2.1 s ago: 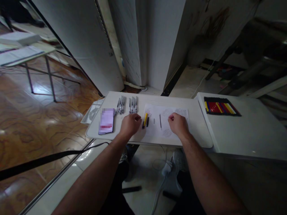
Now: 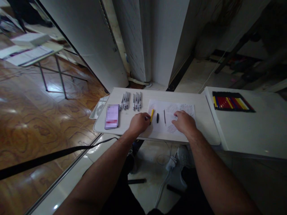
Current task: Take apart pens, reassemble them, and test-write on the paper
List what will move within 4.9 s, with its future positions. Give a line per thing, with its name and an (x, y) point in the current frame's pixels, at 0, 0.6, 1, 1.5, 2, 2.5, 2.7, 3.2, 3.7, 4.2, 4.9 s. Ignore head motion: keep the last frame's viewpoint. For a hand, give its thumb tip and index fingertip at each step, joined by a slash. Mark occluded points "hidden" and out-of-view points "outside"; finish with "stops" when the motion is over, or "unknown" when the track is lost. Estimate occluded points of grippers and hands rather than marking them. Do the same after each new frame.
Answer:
right hand: (174, 121)/(174, 116) (173, 121)/(174, 116) (173, 121)/(174, 116) (174, 120)/(174, 115) (173, 121)/(175, 116) (173, 121)/(174, 116) (173, 121)/(175, 116) (173, 121)/(174, 116) (173, 121)/(174, 116) (172, 118)/(173, 114) (164, 122)/(160, 119)

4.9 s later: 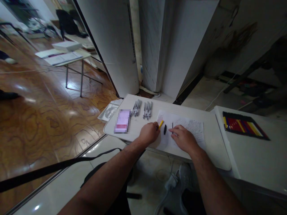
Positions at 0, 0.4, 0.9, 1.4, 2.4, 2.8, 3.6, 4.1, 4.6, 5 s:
left hand: (159, 130)/(157, 128) (159, 130)/(158, 128) (160, 129)/(158, 128) (158, 129)/(157, 128) (151, 123)/(151, 124) (152, 123)/(151, 125) (157, 127)/(156, 126) stops
right hand: (172, 134)/(168, 130) (170, 136)/(166, 131) (172, 135)/(169, 131) (172, 134)/(170, 130) (184, 128)/(185, 131) (182, 127)/(184, 132) (176, 133)/(171, 129) (177, 133)/(176, 133) (179, 132)/(177, 128) (180, 131)/(178, 128)

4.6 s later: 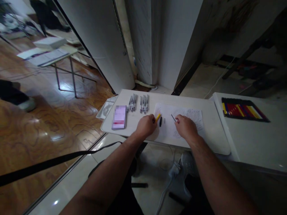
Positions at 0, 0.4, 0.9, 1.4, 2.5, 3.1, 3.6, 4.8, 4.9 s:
yellow pen barrel: (157, 119) (156, 116) (155, 114) (155, 115) (160, 116) (162, 117) stops
thin dark ink refill: (174, 119) (174, 119) (174, 120) (176, 115) (182, 112) (178, 112) (175, 113) stops
left hand: (155, 122)/(154, 122) (155, 120)/(154, 120) (154, 119)/(155, 117) (154, 118)/(154, 118) (157, 119)/(158, 118) (157, 120)/(160, 119) stops
right hand: (177, 122)/(176, 119) (178, 122)/(176, 119) (178, 123)/(176, 120) (177, 120)/(175, 120) (183, 110)/(186, 110) (183, 109)/(184, 110) (180, 111)/(180, 111) (177, 112)/(180, 113) (178, 112)/(181, 113)

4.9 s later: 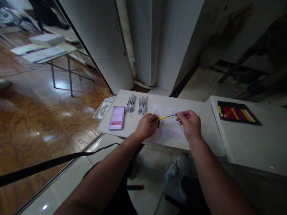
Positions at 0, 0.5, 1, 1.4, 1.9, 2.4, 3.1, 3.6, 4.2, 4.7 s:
thin dark ink refill: (173, 115) (172, 117) (172, 117) (172, 116) (172, 117) (171, 118) (175, 115) (171, 118) (170, 114) (160, 106)
right hand: (176, 114)/(179, 115) (173, 116)/(176, 117) (173, 116)/(176, 116) (175, 115)/(175, 114) (174, 116)/(174, 116) (173, 116)/(173, 116) (178, 113)/(179, 115) (173, 115)/(174, 117) (171, 116)/(171, 114) (165, 125)/(160, 123)

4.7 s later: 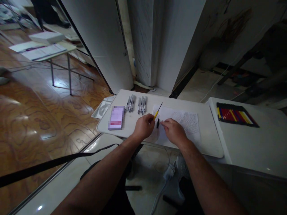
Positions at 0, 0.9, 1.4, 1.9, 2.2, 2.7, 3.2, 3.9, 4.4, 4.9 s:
thin dark ink refill: (160, 107) (161, 107) (163, 109) (165, 113) (166, 113) (168, 116) (168, 117) (169, 117) (168, 114) (168, 112)
small clear pen tip: (162, 122) hidden hidden hidden (176, 115) (181, 114) (180, 113) (180, 113) (179, 114) hidden
right hand: (165, 126)/(160, 123) (169, 126)/(166, 127) (171, 125)/(169, 125) (173, 122)/(169, 120) (177, 116)/(176, 115) (183, 112)/(185, 112) (181, 112)/(182, 112) (182, 113)/(182, 112) (181, 112)/(182, 114) (171, 116)/(174, 117)

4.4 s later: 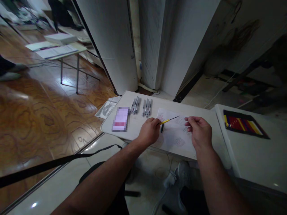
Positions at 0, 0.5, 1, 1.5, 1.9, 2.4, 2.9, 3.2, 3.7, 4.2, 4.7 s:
thin dark ink refill: (174, 118) (173, 117) (174, 116) (174, 117) (174, 119) (175, 119) (177, 121) (175, 123) (175, 123) (174, 123) (180, 125)
right hand: (188, 118)/(189, 119) (177, 121)/(180, 123) (174, 123)/(176, 122) (175, 122)/(177, 122) (180, 120)/(181, 119) (180, 121)/(179, 118) (181, 119)/(180, 120) (176, 121)/(176, 122) (176, 121)/(175, 121) (176, 121)/(176, 121) (181, 127)/(178, 125)

